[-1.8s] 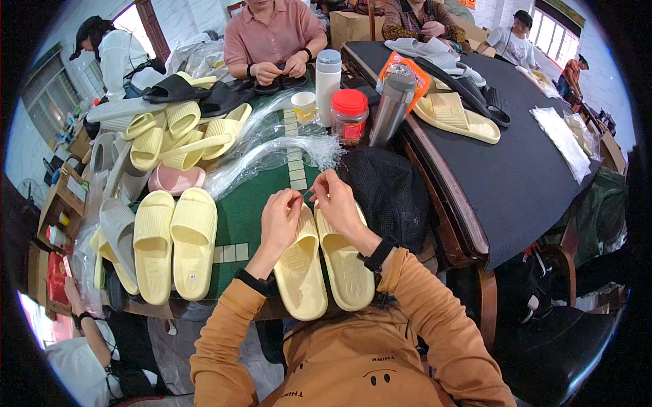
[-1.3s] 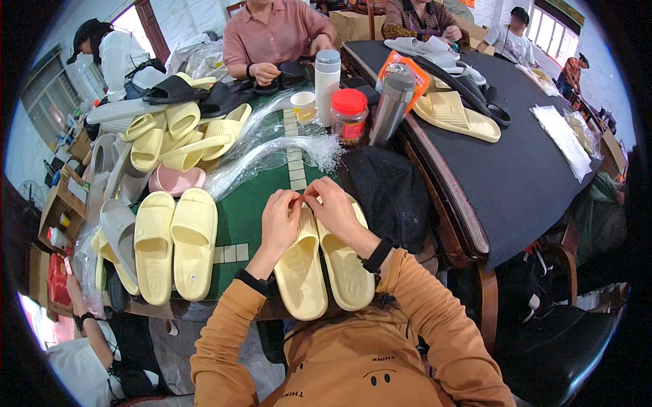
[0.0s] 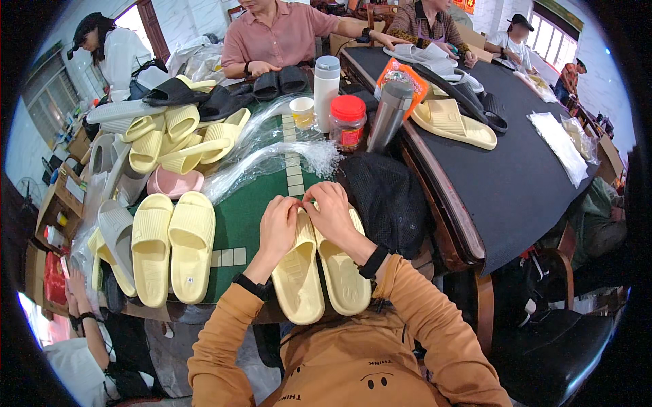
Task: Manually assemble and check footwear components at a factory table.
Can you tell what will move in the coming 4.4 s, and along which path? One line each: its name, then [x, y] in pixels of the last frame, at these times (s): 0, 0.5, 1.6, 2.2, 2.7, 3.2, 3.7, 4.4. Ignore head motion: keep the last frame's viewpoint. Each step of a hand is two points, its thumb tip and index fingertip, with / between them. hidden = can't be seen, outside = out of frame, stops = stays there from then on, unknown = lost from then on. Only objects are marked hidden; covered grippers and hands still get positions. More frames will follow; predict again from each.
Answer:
right hand: [307, 203]/[307, 201] [314, 199]/[311, 195] [496, 213]/[484, 197] [533, 175]/[520, 155] [560, 187]/[549, 160] [578, 182]/[567, 148] [570, 189]/[559, 150] [577, 181]/[586, 144]

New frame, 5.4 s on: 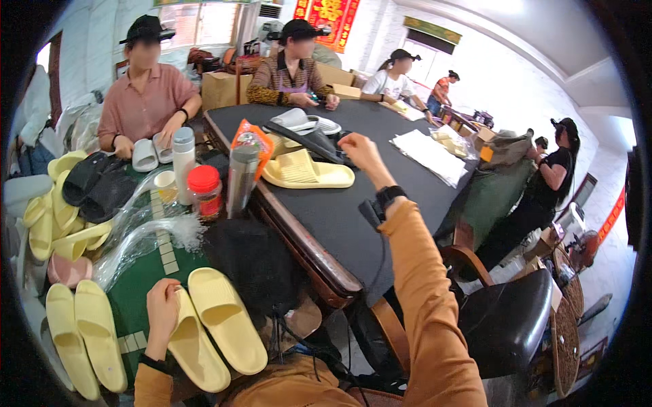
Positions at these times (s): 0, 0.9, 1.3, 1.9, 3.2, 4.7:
pair of black slippers: [311, 143] [315, 138] [356, 142] [382, 186] [356, 234] [353, 239]
left hand: [170, 286]/[175, 285] [167, 288]/[173, 288] [171, 286]/[176, 285] [170, 287]/[175, 287] [177, 285]/[181, 283] [241, 336]/[216, 316]
right hand: [342, 145]/[340, 143] [340, 145]/[331, 143] [392, 141]/[385, 138] [426, 206]/[424, 189] [368, 224]/[366, 209] [380, 234]/[369, 220]

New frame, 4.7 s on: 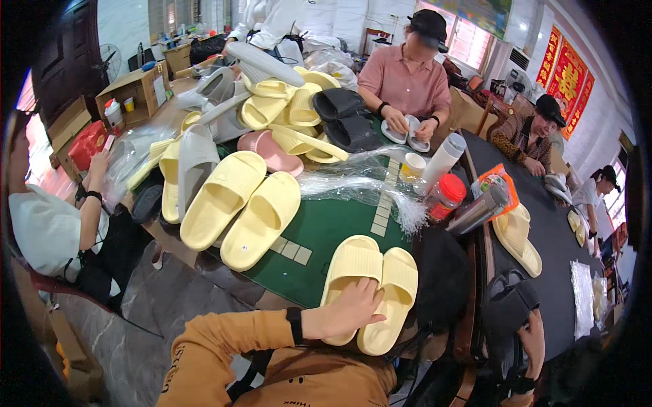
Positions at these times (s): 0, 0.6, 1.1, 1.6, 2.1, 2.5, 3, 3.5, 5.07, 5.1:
pair of pale yellow slippers: [371, 292] [272, 176] [214, 160] [228, 162] stops
pair of black slippers: [508, 317] [510, 314] [439, 295] [360, 279] [358, 280] [357, 286] stops
thin clear plastic tie: hidden hidden hidden hidden hidden hidden hidden [422, 228] [483, 257] [487, 261]
left hand: [382, 319]/[380, 290] [302, 184]/[293, 178] [232, 151]/[224, 150] [288, 236]/[286, 215] [320, 304]/[322, 265] [310, 304]/[324, 269] [310, 301]/[328, 276] [311, 299]/[325, 280] [352, 201]/[348, 189] [351, 201]/[348, 189]
right hand: [522, 330]/[524, 312] [525, 323]/[525, 310] [457, 308]/[465, 298] [367, 272]/[375, 281] [397, 285]/[406, 265] [396, 296]/[407, 273] [399, 296]/[408, 275] [426, 237]/[425, 234] [500, 267]/[498, 273] [507, 274]/[504, 279]

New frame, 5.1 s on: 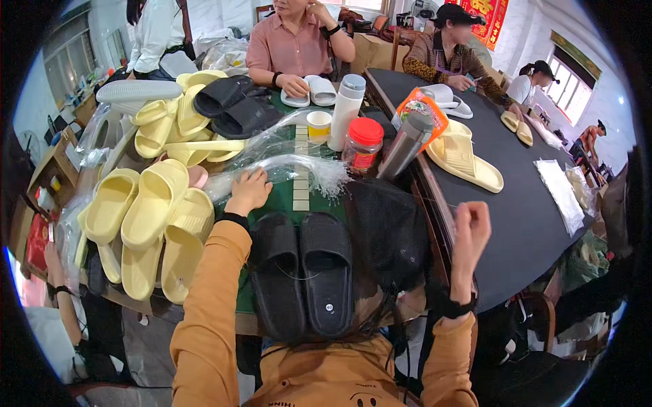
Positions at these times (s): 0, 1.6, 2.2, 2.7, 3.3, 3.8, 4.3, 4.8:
thin clear plastic tie: [432, 198] [376, 318] [387, 334] [319, 315] [308, 309] [313, 287] [312, 271] [309, 251]
left hand: [271, 185]/[265, 174] [343, 321]/[347, 314] [312, 342]/[308, 336] [287, 363]/[277, 359] [285, 330]/[275, 332] [295, 291]/[283, 293] [302, 278]/[290, 280] [305, 275]/[294, 276]
right hand: [461, 205]/[460, 211] [412, 328]/[408, 321] [482, 309]/[471, 313] [361, 289]/[348, 284] [344, 298]/[336, 289] [346, 297]/[338, 288] [338, 263]/[329, 253] [311, 213]/[312, 207]

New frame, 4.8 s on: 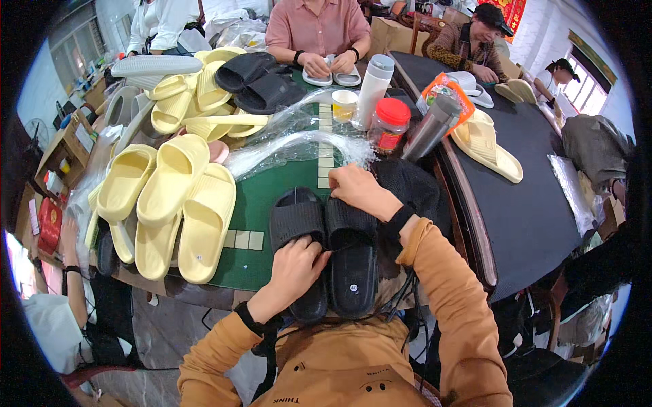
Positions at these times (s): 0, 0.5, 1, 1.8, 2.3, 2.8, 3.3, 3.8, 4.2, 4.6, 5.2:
thin clear plastic tie: [332, 229] [332, 229] [331, 233] [326, 218] [321, 196] stops
left hand: [328, 253]/[317, 254] [328, 253]/[316, 254] [328, 253]/[316, 255] [309, 228]/[308, 207] [310, 195]/[313, 188] stops
right hand: [335, 190]/[336, 185] [335, 186]/[332, 184] [306, 196]/[290, 192] [325, 194]/[321, 183] [323, 193]/[324, 183] [326, 189]/[325, 187] stops

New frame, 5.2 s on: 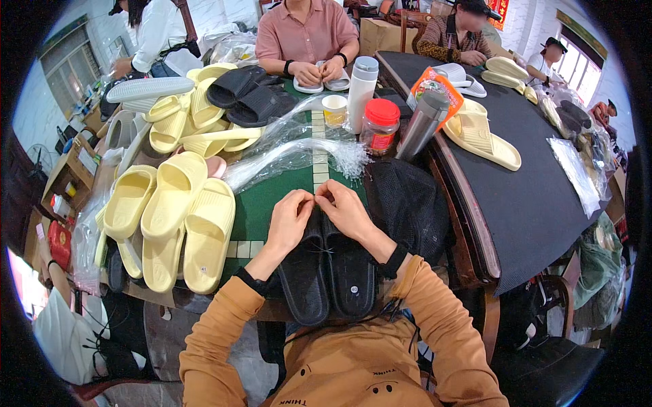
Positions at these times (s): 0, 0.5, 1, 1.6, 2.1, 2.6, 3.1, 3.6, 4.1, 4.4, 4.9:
thin clear plastic tie: [315, 206] [316, 204] [312, 204] [310, 205] [311, 205] [310, 205] [310, 206] [305, 207] [318, 204] [322, 197] [328, 194]
left hand: [310, 202]/[309, 200] [311, 202]/[311, 199] [308, 202]/[307, 200] [307, 204]/[304, 202] [307, 205]/[305, 204] [306, 204]/[305, 202] [306, 205]/[304, 201] [301, 205]/[300, 203] [300, 202]/[301, 185] [304, 205]/[307, 193] [307, 204]/[310, 202]
right hand: [319, 199]/[321, 195] [319, 199]/[323, 196] [316, 196]/[320, 193] [313, 200]/[316, 197] [314, 200]/[318, 198] [314, 199]/[317, 195] [314, 200]/[317, 197] [311, 202]/[315, 197] [325, 187]/[327, 185] [334, 180]/[338, 178] [350, 165]/[352, 160]

